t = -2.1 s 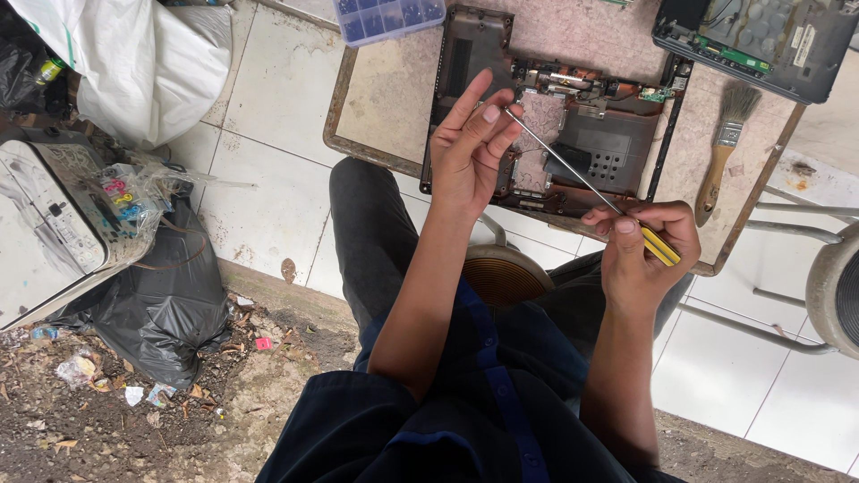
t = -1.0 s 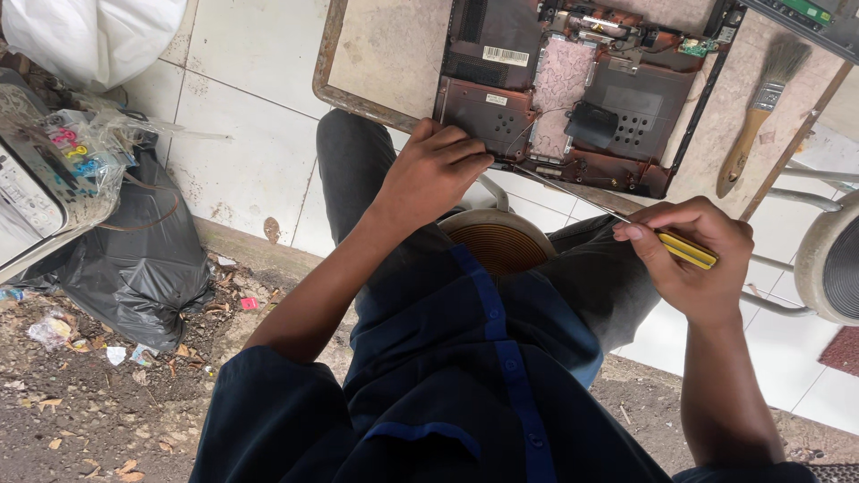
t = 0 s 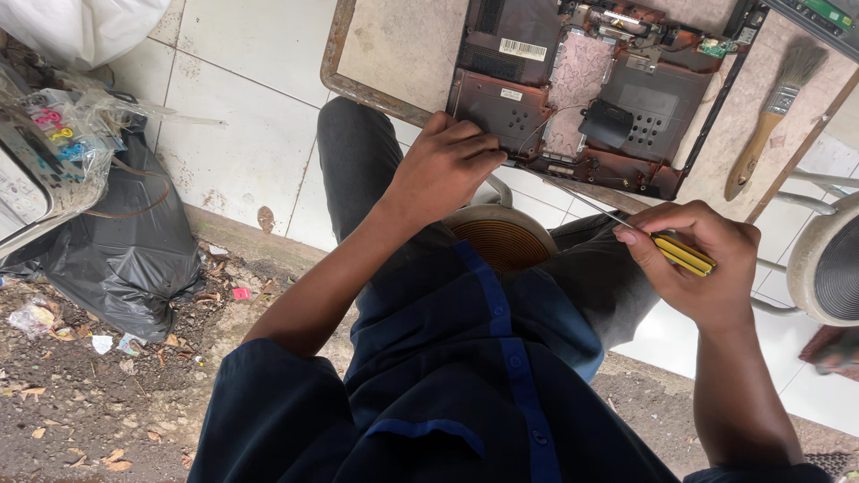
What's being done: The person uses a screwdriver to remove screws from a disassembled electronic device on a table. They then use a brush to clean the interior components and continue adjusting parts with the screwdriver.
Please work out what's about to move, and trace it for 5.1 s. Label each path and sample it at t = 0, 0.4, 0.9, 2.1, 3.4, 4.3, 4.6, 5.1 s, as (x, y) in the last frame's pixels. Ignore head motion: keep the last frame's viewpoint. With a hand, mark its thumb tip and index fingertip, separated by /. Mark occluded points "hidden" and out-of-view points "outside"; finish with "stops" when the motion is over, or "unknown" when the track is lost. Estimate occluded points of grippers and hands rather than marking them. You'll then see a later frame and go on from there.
yellow and black screwdriver: (647, 233) (642, 236) (609, 219) (576, 171) (586, 157) (593, 162) (592, 159) (586, 151)
left hand: (486, 148)/(492, 161) (487, 147)/(493, 160) (501, 164)/(495, 163) (559, 173)/(554, 171) (571, 172)/(553, 178) (569, 164)/(533, 181) (578, 169)/(542, 175) (568, 163)/(545, 176)
right hand: (621, 234)/(644, 231) (612, 233)/(636, 229) (557, 189)/(602, 216) (589, 186)/(590, 154) (560, 175)/(601, 145) (559, 184)/(590, 139) (562, 178)/(609, 149) (568, 172)/(597, 138)

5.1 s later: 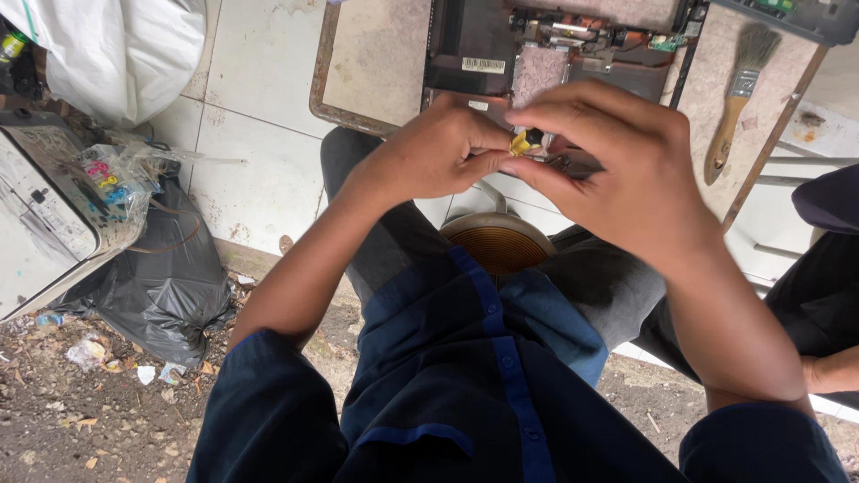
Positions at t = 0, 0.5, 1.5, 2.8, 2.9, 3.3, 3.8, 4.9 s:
yellow and black screwdriver: (523, 142) (521, 147) (558, 134) (511, 157) (510, 156) (516, 151) (677, 98) (632, 161)
left hand: (518, 157)/(500, 171) (511, 158)/(482, 175) (532, 158)/(538, 148) (472, 162)/(469, 167) (473, 162)/(469, 166) (471, 172)/(468, 166) (472, 172)/(471, 162) (488, 173)/(484, 166)
right hand: (502, 160)/(517, 127) (506, 157)/(514, 137) (523, 144)/(544, 116) (496, 165)/(511, 168) (497, 165)/(512, 168) (504, 156)/(511, 158) (655, 75)/(644, 103) (677, 142)/(638, 153)

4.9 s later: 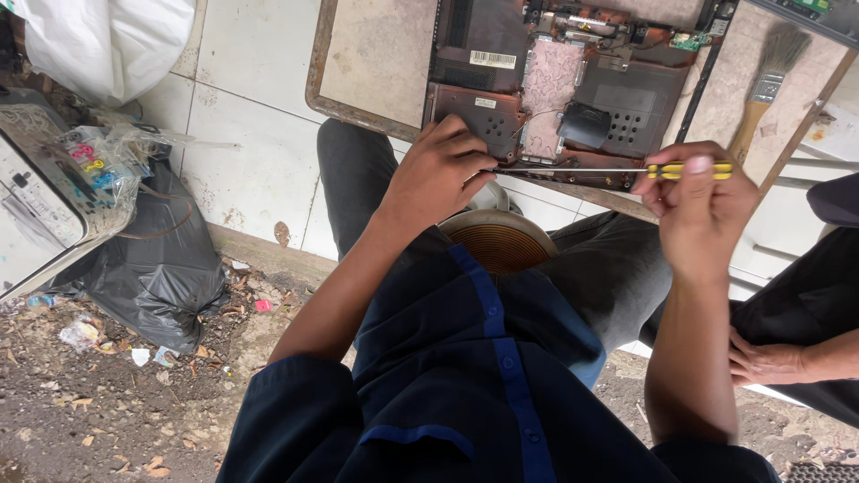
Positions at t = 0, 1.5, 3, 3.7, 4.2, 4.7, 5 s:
yellow and black screwdriver: (650, 170) (603, 196) (568, 170) (574, 169) (561, 178) (550, 179) (550, 170)
left hand: (495, 173)/(491, 166) (503, 180)/(506, 159) (531, 178)/(552, 167) (536, 176)/(557, 167) (537, 182)/(539, 173) stops
right hand: (701, 154)/(656, 161) (603, 195)/(611, 180) (549, 176)/(556, 162) (553, 176)/(560, 157) (544, 192)/(562, 163) (537, 189)/(545, 167) (542, 181)/(546, 162)

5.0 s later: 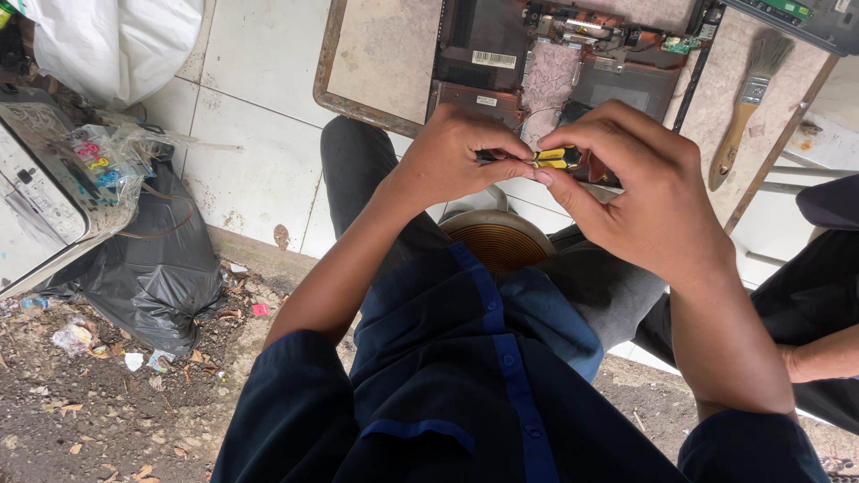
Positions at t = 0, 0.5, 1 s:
yellow and black screwdriver: (548, 158) (535, 106) (549, 136)
left hand: (537, 171)/(533, 160) (530, 157)/(526, 140) (532, 163)/(536, 146)
right hand: (541, 165)/(544, 146) (555, 156)/(561, 124) (542, 144)/(558, 158)

